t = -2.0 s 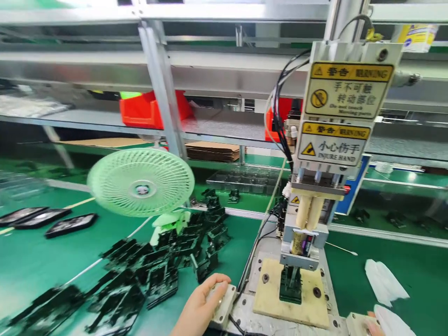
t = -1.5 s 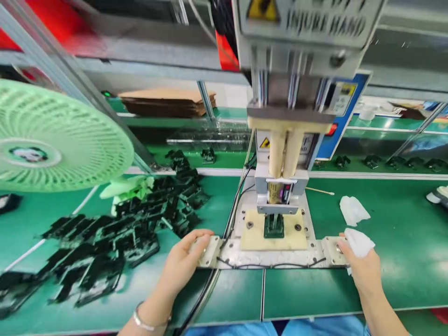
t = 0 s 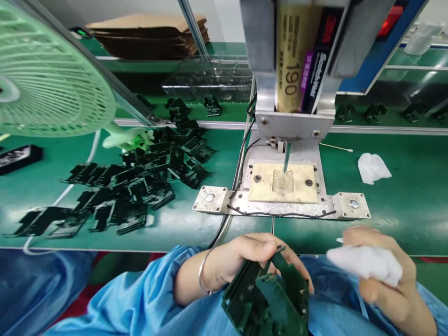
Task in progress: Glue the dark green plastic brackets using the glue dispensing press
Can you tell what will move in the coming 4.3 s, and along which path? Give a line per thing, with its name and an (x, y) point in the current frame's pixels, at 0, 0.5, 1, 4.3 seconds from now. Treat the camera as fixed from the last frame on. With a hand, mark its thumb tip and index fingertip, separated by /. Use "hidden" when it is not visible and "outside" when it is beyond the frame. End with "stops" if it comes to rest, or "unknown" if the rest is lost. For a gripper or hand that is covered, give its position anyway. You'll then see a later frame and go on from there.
dark green plastic bracket: (270, 297) (277, 317) (287, 277) hidden
crumpled white wiping cloth: (365, 263) (316, 304) (362, 294) (379, 226)
left hand: (276, 250)/(306, 281) (288, 287)/(310, 292) outside/(247, 259) (242, 197)/(248, 181)
right hand: (361, 282)/(350, 252) outside/(328, 314) (332, 282)/(341, 286) (366, 217)/(366, 219)

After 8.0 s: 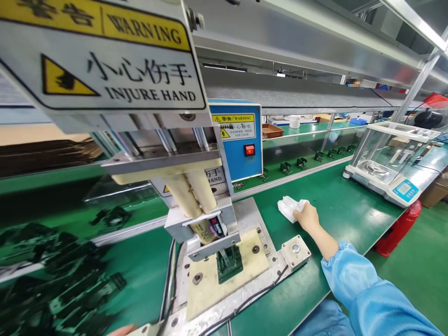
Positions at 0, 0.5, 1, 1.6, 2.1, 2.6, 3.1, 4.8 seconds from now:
dark green plastic bracket: (229, 263) (229, 263) (229, 263) (229, 263) (229, 263) (228, 284) outside hidden
crumpled white wiping cloth: (301, 206) (310, 214) (311, 235) (317, 232) (317, 233) (315, 233) hidden hidden
right hand: (296, 213)/(300, 210) (300, 214)/(302, 214) (299, 238)/(302, 233) (301, 239)/(310, 230) stops

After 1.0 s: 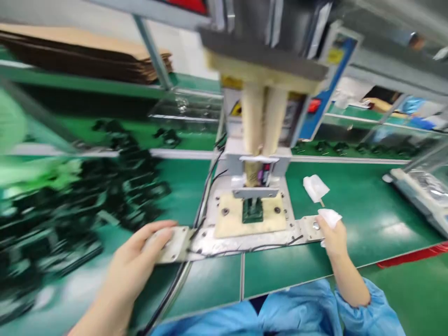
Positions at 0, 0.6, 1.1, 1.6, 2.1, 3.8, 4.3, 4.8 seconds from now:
dark green plastic bracket: (253, 210) (253, 210) (253, 210) (250, 226) (254, 298) hidden hidden hidden
crumpled white wiping cloth: (330, 218) (336, 219) (335, 220) (333, 219) hidden hidden hidden (341, 248)
left hand: (179, 223)/(179, 225) (176, 231)/(174, 229) (243, 228)/(232, 192) (258, 214)/(245, 221) outside/(250, 268) unknown

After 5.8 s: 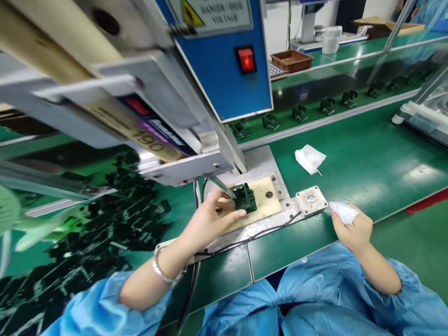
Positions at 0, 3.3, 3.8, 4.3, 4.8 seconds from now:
crumpled white wiping cloth: (344, 212) hidden hidden (333, 216) (334, 192)
left hand: (245, 208)/(234, 189) (227, 329)/(222, 307) outside (100, 290)/(105, 293) (185, 219)/(187, 221)

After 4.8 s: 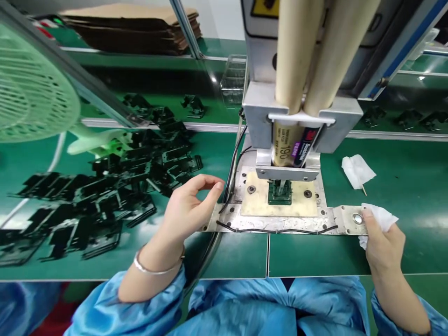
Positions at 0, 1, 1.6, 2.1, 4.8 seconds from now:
dark green plastic bracket: (280, 191) (280, 191) (278, 232) outside hidden
crumpled white wiping cloth: (379, 219) (377, 219) (380, 219) (380, 316) hidden
left hand: (222, 185)/(220, 187) (267, 205)/(254, 167) (288, 213)/(279, 218) (261, 310)/(315, 326) unknown
right hand: (362, 210)/(365, 210) (360, 211)/(363, 213) (362, 210)/(365, 209) outside/(351, 304) unknown

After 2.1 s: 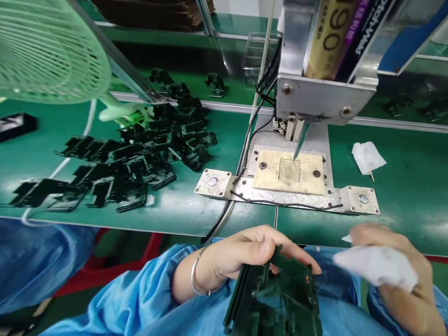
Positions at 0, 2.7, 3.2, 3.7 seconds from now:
crumpled white wiping cloth: (377, 265) hidden hidden (383, 229)

